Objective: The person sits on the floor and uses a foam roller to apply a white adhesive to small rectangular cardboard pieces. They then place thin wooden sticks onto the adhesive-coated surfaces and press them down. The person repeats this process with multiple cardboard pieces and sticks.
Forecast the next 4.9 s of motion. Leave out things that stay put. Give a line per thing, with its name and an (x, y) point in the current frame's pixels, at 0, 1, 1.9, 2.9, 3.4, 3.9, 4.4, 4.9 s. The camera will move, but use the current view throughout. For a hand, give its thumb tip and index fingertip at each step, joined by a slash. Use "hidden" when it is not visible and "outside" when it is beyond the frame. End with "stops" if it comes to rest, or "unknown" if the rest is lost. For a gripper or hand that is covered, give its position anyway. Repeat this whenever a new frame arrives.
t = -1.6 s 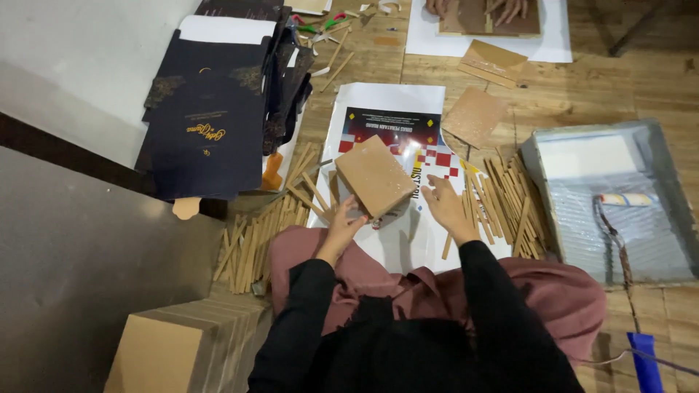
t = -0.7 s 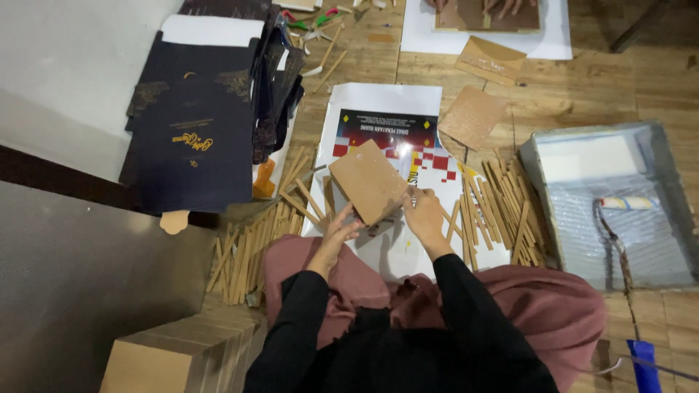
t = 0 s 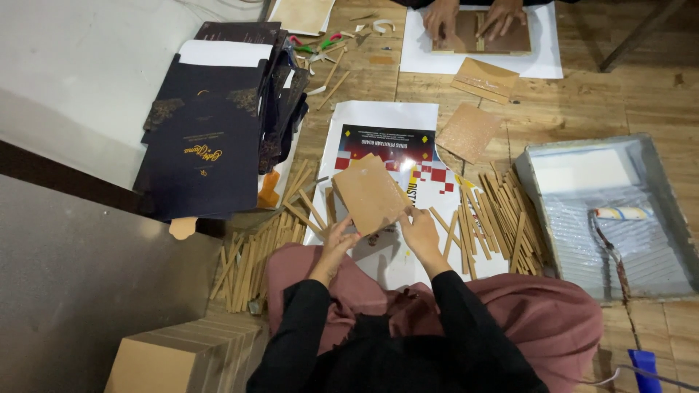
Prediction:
foam roller with blue handle: (621, 273) (621, 273) (621, 273) (621, 273) (621, 273) (627, 276) (624, 274) (642, 241)
rectangular brown cardboard piece: (371, 195) (373, 198) (358, 180) (364, 114) stops
left hand: (360, 235)/(351, 214) (352, 230)/(351, 218) (345, 218)/(343, 209) (331, 148)/(319, 134) (352, 234)/(339, 225) (363, 238)/(367, 243) (362, 244)/(346, 222) (363, 244)/(347, 223)
right hand: (401, 213)/(407, 212) (408, 219)/(407, 219) (477, 233)/(481, 226) (454, 216)/(449, 210) (530, 225)/(523, 217) (624, 317)/(650, 323) (631, 331)/(626, 331) (655, 309)/(660, 293)

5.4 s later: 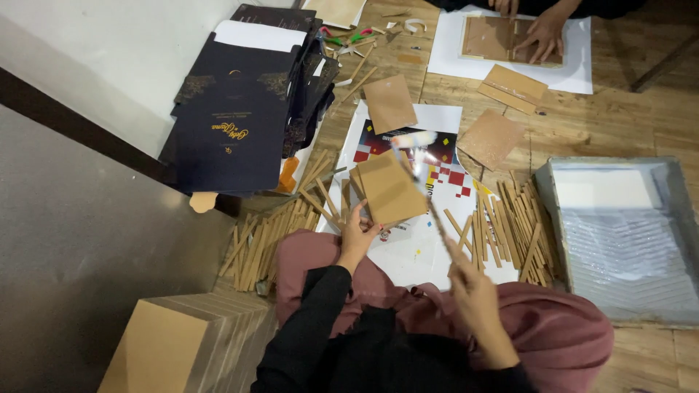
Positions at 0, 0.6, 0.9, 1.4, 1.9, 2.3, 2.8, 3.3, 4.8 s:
foam roller with blue handle: (435, 218) (423, 232) (431, 245) (416, 235) (425, 258) (410, 221) (505, 220) (639, 270) (652, 306)
left hand: (380, 224)/(364, 199) (374, 222)/(365, 201) (377, 222)/(369, 210) (377, 225)/(372, 219) (377, 228)/(376, 230) (377, 229)/(376, 232) (379, 231)/(377, 231) (381, 233)/(379, 237) (376, 235)/(375, 238)
right hand: (453, 276)/(451, 240) (446, 298)/(437, 261) (461, 311)/(447, 273) (419, 284)/(424, 249) (451, 323)/(438, 285) (422, 258)/(413, 231) (511, 276)/(509, 267) (665, 318)/(651, 283) (685, 350)/(676, 321)

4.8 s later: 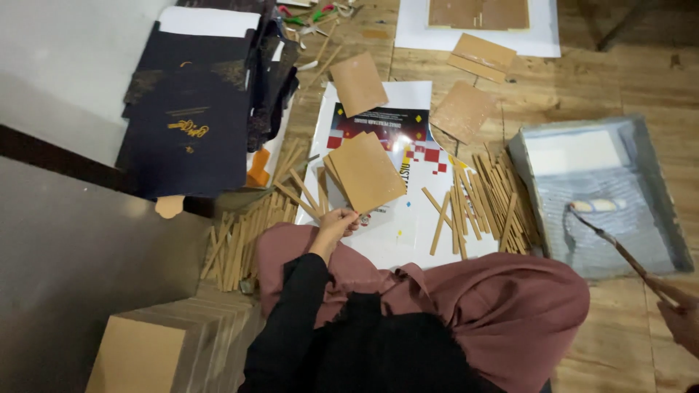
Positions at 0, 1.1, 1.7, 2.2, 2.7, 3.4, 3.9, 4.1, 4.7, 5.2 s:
foam roller with blue handle: (625, 253) (408, 229) (387, 199) (422, 243) (416, 233) (394, 206) (384, 193) (404, 228) (389, 224) (360, 197)
right hand: (655, 291)/(646, 265) (443, 287)/(426, 250) (418, 248)/(401, 215) (459, 304)/(446, 266) (447, 286)/(438, 256) (407, 257)/(406, 224) (408, 239)/(394, 208) (436, 287)/(422, 250) (423, 276)/(409, 244) (392, 237)/(376, 213)

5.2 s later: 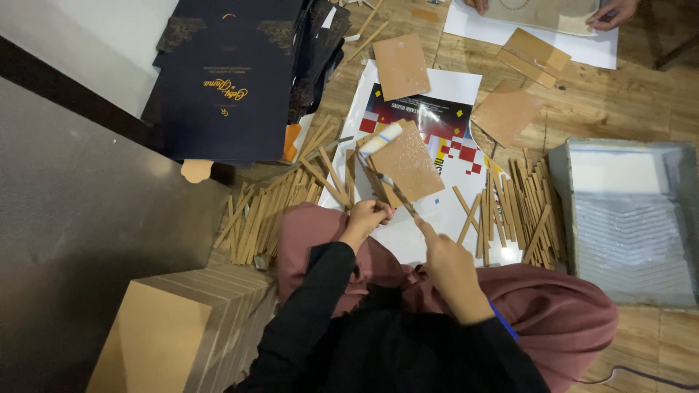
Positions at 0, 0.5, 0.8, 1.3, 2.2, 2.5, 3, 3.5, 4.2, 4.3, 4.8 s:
foam roller with blue handle: (404, 200) (404, 202) (416, 224) (424, 234) (465, 280) (466, 252) (434, 197) (447, 223) (622, 201) (670, 204) (639, 264)
left hand: (391, 212)/(391, 211) (389, 213)/(389, 213) (357, 196)/(353, 183) (342, 187)/(340, 179) (348, 187)/(345, 179) (364, 192)/(355, 180) (372, 197)/(365, 182) (370, 196)/(366, 183) (369, 195)/(367, 182) (369, 195)/(367, 180) (374, 207)/(369, 188)
right hand: (435, 248)/(419, 220) (433, 247)/(418, 220) (444, 281)/(431, 246) (457, 294)/(442, 259) (495, 351)/(488, 306) (496, 317)/(487, 279) (460, 243)/(446, 217) (477, 278)/(463, 248) (619, 256)/(633, 241) (651, 251)/(670, 244) (649, 303)/(654, 298)

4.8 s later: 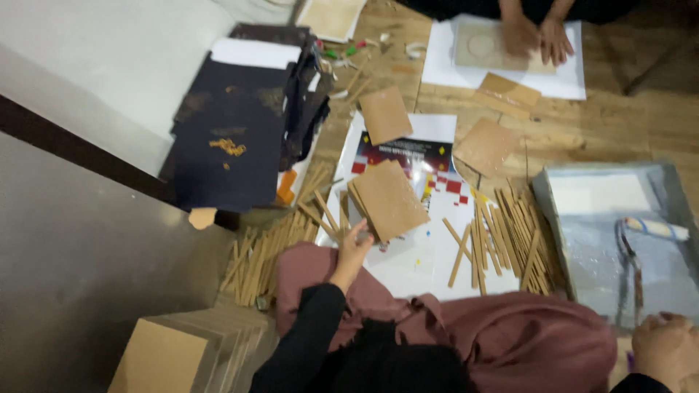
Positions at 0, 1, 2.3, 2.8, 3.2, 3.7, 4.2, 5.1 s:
rectangular brown cardboard piece: (391, 201) (383, 187) (384, 190) (380, 195) (381, 190) (405, 178) (405, 183) (452, 158)
left hand: (370, 238)/(365, 221) (372, 241)/(362, 219) (361, 231)/(357, 220) (352, 232)/(349, 224) (361, 236)/(359, 230) (388, 227)/(387, 219) (391, 230)/(389, 222) (364, 225)/(357, 214)
right hand: (654, 318)/(660, 312) (423, 209)/(417, 209) (427, 212)/(418, 213) (427, 214)/(415, 216) (438, 212)/(422, 211) (454, 208)/(444, 205) (455, 203)/(448, 200) (494, 190)/(493, 189)

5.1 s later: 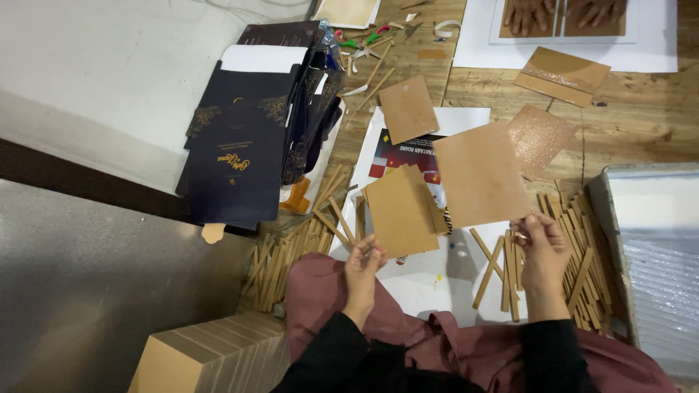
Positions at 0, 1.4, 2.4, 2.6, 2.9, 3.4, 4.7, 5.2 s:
foam roller with blue handle: hidden hidden (682, 311) (682, 311) outside outside hidden hidden
rectangular brown cardboard piece: (482, 175) (449, 153) (454, 177) stops
rectangular brown cardboard piece: (401, 213) (391, 178) (380, 221) (384, 230) (392, 235) (386, 238) (385, 240) (392, 237)
left hand: (378, 251)/(372, 237) (394, 252)/(394, 253) (391, 253)/(391, 254) (391, 253)/(393, 255) (394, 252)/(395, 256) (391, 255)/(390, 251) (398, 265)/(394, 258) (395, 259)/(394, 252)
right hand: (531, 217)/(531, 214) (485, 165)/(484, 165) (614, 241)/(618, 231) (690, 334)/outside (684, 380)/outside outside unknown

